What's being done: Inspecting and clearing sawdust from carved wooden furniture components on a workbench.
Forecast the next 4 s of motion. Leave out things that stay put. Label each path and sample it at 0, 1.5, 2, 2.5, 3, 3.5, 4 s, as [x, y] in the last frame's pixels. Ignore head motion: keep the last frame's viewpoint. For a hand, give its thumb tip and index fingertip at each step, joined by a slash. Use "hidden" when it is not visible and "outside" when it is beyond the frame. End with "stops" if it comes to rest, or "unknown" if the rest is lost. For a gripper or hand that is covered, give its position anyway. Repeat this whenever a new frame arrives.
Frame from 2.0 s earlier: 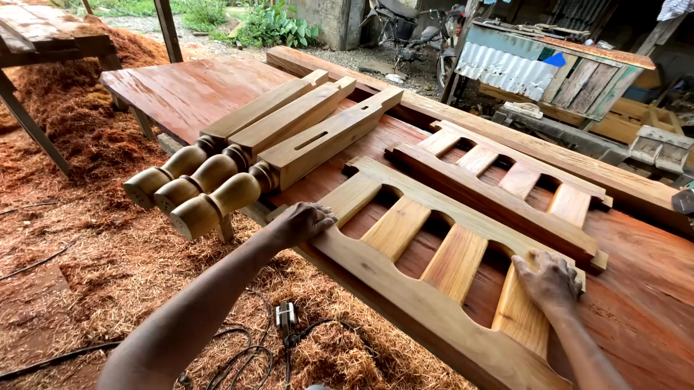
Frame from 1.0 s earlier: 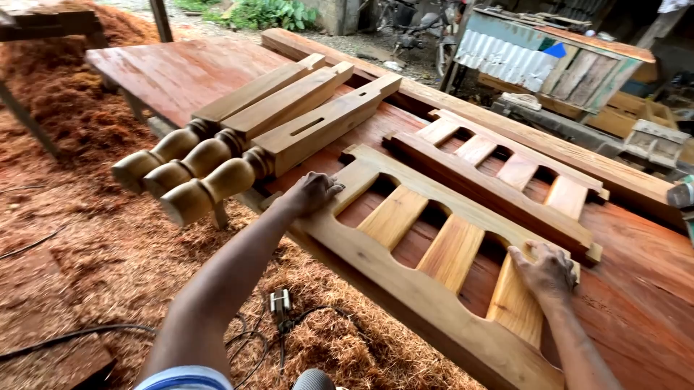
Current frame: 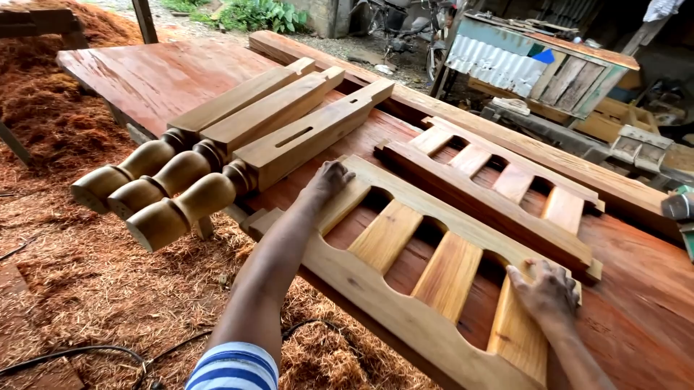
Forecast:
left hand: [355, 173]/[344, 179] [354, 175]/[346, 176] [308, 215]/[294, 222] [340, 186]/[336, 193] [350, 192]/[344, 195] [314, 221]/[304, 225] [360, 180]/[355, 178]

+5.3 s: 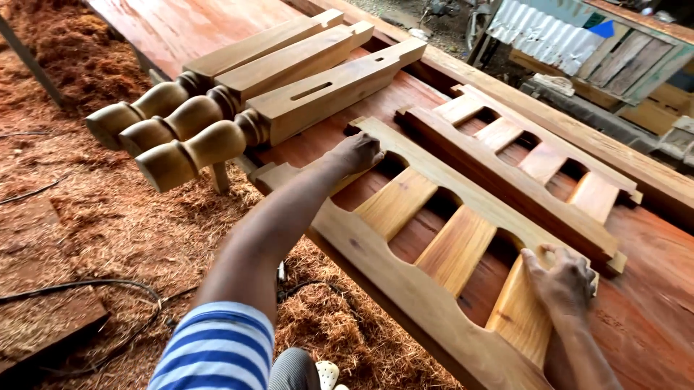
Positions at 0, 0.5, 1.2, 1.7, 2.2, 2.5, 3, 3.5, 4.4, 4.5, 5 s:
left hand: [385, 156]/[372, 158] [373, 169]/[362, 173] [351, 180]/[342, 180] [391, 153]/[379, 155] [328, 203]/[326, 201] [347, 181]/[330, 183] [390, 151]/[380, 155] [306, 204]/[300, 203] [355, 160]/[344, 163] [336, 172]/[332, 172] [319, 183]/[305, 185]
right hand: [523, 254]/[546, 247] [527, 253]/[549, 248] [522, 256]/[545, 249] [523, 257]/[545, 251] [520, 262]/[545, 256] [520, 261]/[545, 254] [521, 264]/[547, 256] [519, 263]/[543, 260] [521, 267]/[545, 260] stops

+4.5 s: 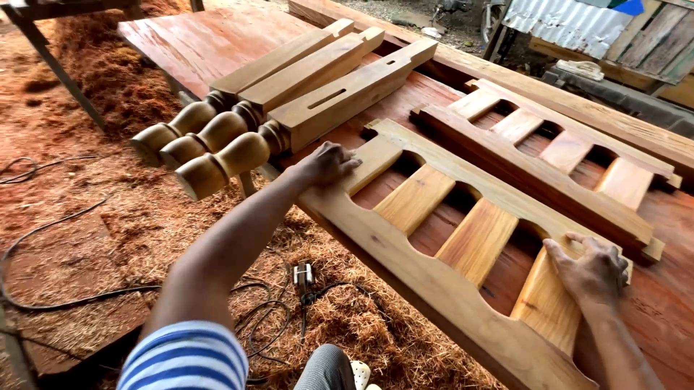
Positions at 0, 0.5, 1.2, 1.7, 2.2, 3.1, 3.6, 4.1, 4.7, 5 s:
left hand: [358, 162]/[355, 162] [343, 171]/[330, 175] [390, 148]/[380, 153] [350, 187]/[341, 192] [407, 151]/[395, 155] [369, 184]/[356, 188] [414, 145]/[402, 150] [350, 195]/[351, 191] [395, 152]/[381, 157] [402, 146]/[391, 149]

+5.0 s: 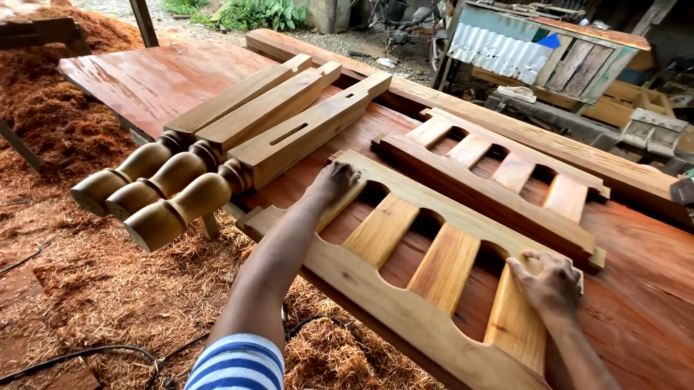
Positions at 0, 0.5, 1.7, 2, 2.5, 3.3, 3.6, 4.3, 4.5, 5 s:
left hand: [360, 174]/[350, 177] [304, 220]/[302, 220] [293, 215]/[284, 220] [290, 216]/[282, 217] [345, 176]/[335, 182] [298, 237]/[301, 232] [343, 203]/[327, 210] [338, 218]/[333, 216] [318, 237]/[317, 235] [357, 183]/[343, 188]

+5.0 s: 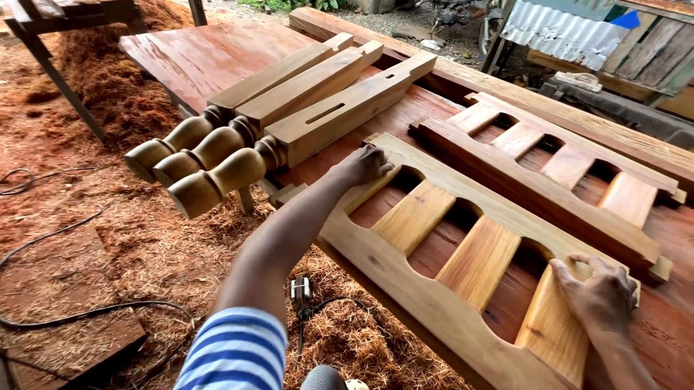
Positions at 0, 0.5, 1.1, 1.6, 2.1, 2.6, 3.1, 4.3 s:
light wooden slatted panel with arched openings: [446, 239] [451, 243] [441, 233] [448, 237] [444, 233] [440, 244] [440, 245] [458, 252]
left hand: [393, 166]/[379, 170] [353, 200]/[348, 205] [308, 175]/[303, 162] [311, 177]/[308, 170] [308, 176]/[304, 169] [317, 177]/[316, 172] [390, 260]/[392, 256] [418, 252]/[413, 245]
right hand: [552, 265]/[575, 260] [556, 261]/[583, 249] [341, 222]/[333, 198] [386, 160]/[401, 146] [353, 201]/[349, 179] [442, 242]/[456, 211] outside/[558, 349] outside/[577, 388]

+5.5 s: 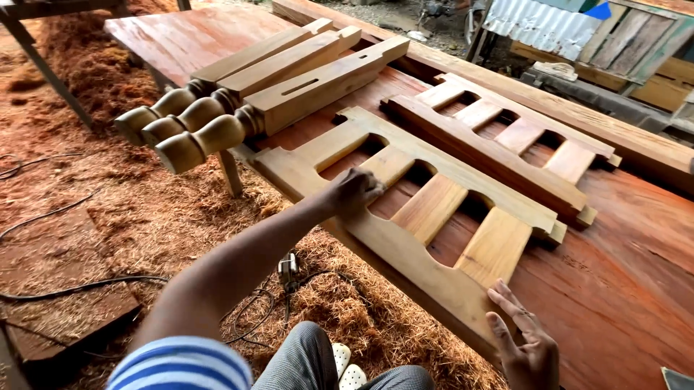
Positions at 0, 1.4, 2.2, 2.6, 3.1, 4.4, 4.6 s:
left hand: [383, 191]/[372, 194] [361, 200]/[358, 200] [403, 161]/[391, 166] [352, 202]/[343, 205] [400, 150]/[387, 155] [403, 158]/[392, 162] [398, 163]/[389, 165]
right hand: [493, 314]/[495, 294] [488, 316]/[493, 294] [491, 312]/[495, 291] [490, 325]/[491, 300] [490, 326]/[494, 306] [489, 328]/[492, 307] [489, 317]/[492, 295]

